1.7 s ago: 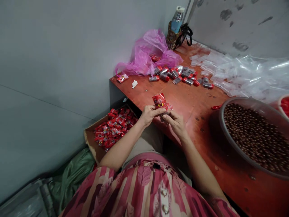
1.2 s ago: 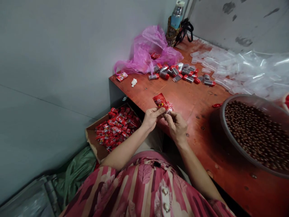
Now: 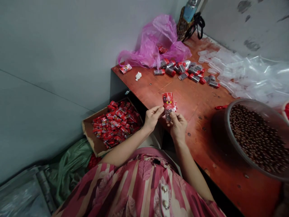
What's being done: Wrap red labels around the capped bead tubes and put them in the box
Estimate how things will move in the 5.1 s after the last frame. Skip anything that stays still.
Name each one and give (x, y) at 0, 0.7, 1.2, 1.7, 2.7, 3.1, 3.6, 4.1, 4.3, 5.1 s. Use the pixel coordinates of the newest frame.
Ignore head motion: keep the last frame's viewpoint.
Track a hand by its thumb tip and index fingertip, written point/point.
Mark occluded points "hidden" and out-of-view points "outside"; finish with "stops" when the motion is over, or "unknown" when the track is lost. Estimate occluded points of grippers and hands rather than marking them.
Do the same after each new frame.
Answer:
red label sleeve: (168, 101) (164, 104) (165, 102) (167, 103) (166, 100) (164, 102) (161, 104) (174, 100) stops
left hand: (164, 108)/(166, 107) (169, 110)/(168, 111) (167, 110)/(168, 111) (168, 111)/(170, 112) (169, 108)/(169, 107) (169, 109)/(169, 111) (167, 110)/(166, 112) (168, 110)/(168, 108) stops
right hand: (172, 113)/(170, 115) (167, 116)/(168, 114) (174, 114)/(172, 110) (173, 113)/(171, 111) (168, 117)/(170, 116) (168, 117)/(168, 118) (166, 118)/(168, 115) (173, 115)/(173, 112) stops

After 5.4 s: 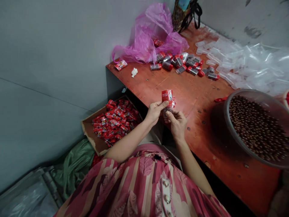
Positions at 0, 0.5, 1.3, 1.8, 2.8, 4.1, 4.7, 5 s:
red-capped bead tube: (167, 111) (166, 112) (165, 112) (169, 112) (171, 116) (170, 118) (171, 116) (170, 114)
red label sleeve: (167, 97) (165, 99) (166, 99) (169, 100) (168, 102) stops
left hand: (169, 101)/(169, 106) (164, 101)/(167, 107) (167, 103)/(166, 110) (166, 101)/(169, 107) (171, 101)/(164, 110) (170, 105)/(164, 113) (170, 104)/(168, 111) (170, 101)/(167, 108)
right hand: (168, 112)/(170, 112) (170, 111)/(169, 113) (172, 107)/(171, 109) (171, 111)/(169, 110) (171, 114)/(170, 114) (172, 118)/(170, 117) (173, 118)/(171, 115) (173, 116)/(171, 114)

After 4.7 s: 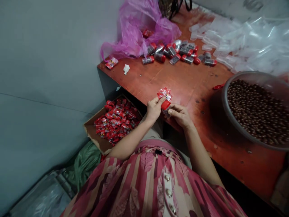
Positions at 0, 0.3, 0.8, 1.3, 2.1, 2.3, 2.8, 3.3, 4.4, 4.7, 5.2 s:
red-capped bead tube: (166, 109) (165, 108) (175, 102) (179, 105) (176, 106) (177, 107) (177, 108) (178, 111) (178, 109) (185, 108) (186, 107)
red label sleeve: (162, 96) (161, 95) (171, 92) (176, 94) (171, 94) (171, 94) (170, 93) (170, 93) (170, 92) (172, 93) (180, 102)
left hand: (164, 97)/(163, 105) (163, 94)/(162, 102) (170, 87)/(172, 93) (180, 91)/(179, 94) (175, 91)/(176, 97) (172, 92)/(174, 96) (172, 91)/(174, 97) (171, 91)/(174, 96) (170, 91)/(173, 96) (173, 90)/(174, 94) (185, 109)/(184, 106)
right hand: (169, 111)/(167, 109) (168, 109)/(167, 107) (176, 105)/(177, 100) (186, 101)/(183, 91) (182, 105)/(181, 99) (179, 109)/(178, 101) (177, 110)/(178, 104) (177, 111)/(177, 108) (175, 115)/(181, 102) (186, 108)/(187, 104) (186, 96)/(188, 92)

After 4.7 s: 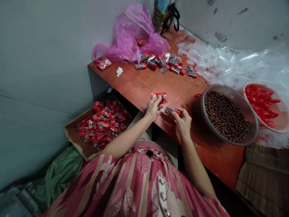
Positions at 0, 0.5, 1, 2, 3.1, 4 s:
red label sleeve: (162, 98) (168, 106) (164, 106) (161, 103) (167, 100) (168, 106)
left hand: (162, 96)/(163, 99) (172, 113)/(171, 110) (167, 104)/(164, 107) (161, 100)/(161, 102) (172, 105)/(169, 106) (174, 114)/(173, 113)
right hand: (173, 112)/(174, 109) (173, 101)/(175, 98) (170, 100)/(170, 98) (168, 116)/(173, 114) (170, 115)/(175, 114) (171, 114)/(175, 107)

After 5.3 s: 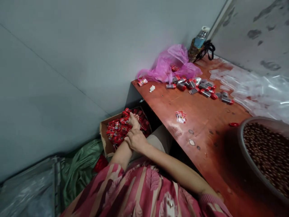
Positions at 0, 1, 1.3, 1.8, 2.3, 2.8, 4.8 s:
red-capped bead tube: (171, 86) (171, 86) (168, 87) (169, 92) (171, 92) (170, 99) (174, 97)
red-capped bead tube: hidden hidden hidden hidden hidden (183, 104) (196, 108)
pink plastic bag: (169, 66) (169, 66) (169, 66) (169, 66) (167, 62) (170, 67) (177, 71)
left hand: (131, 112)/(135, 113) (176, 90)/(174, 84) (187, 84)/(182, 76) (189, 93)/(187, 84) (178, 79)/(175, 76) (181, 86)/(181, 83) unknown
right hand: (125, 138)/(128, 136) (189, 77)/(190, 78) unknown

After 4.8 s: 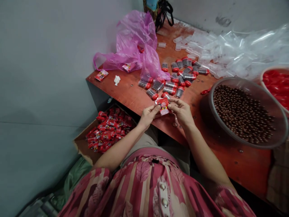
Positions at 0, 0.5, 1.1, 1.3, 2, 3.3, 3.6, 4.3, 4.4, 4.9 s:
red label sleeve: (163, 106) (156, 109) (156, 103) (161, 106) (165, 105) hidden hidden hidden hidden hidden
red label sleeve: hidden (159, 105) (159, 105) (159, 105) (159, 105) (159, 105) (160, 105) (159, 106) (154, 107) (137, 107)
red-capped bead tube: (166, 96) (167, 98) (166, 116) (167, 116) (168, 114) hidden hidden hidden hidden hidden
right hand: (168, 106)/(169, 101) (169, 100)/(171, 100) (165, 123)/(168, 121) (166, 122)/(169, 121) (169, 120)/(171, 120) (168, 113)/(169, 114) (171, 112)/(171, 115) (162, 104)/(164, 100) (158, 104)/(161, 100) (150, 91)/(149, 88)

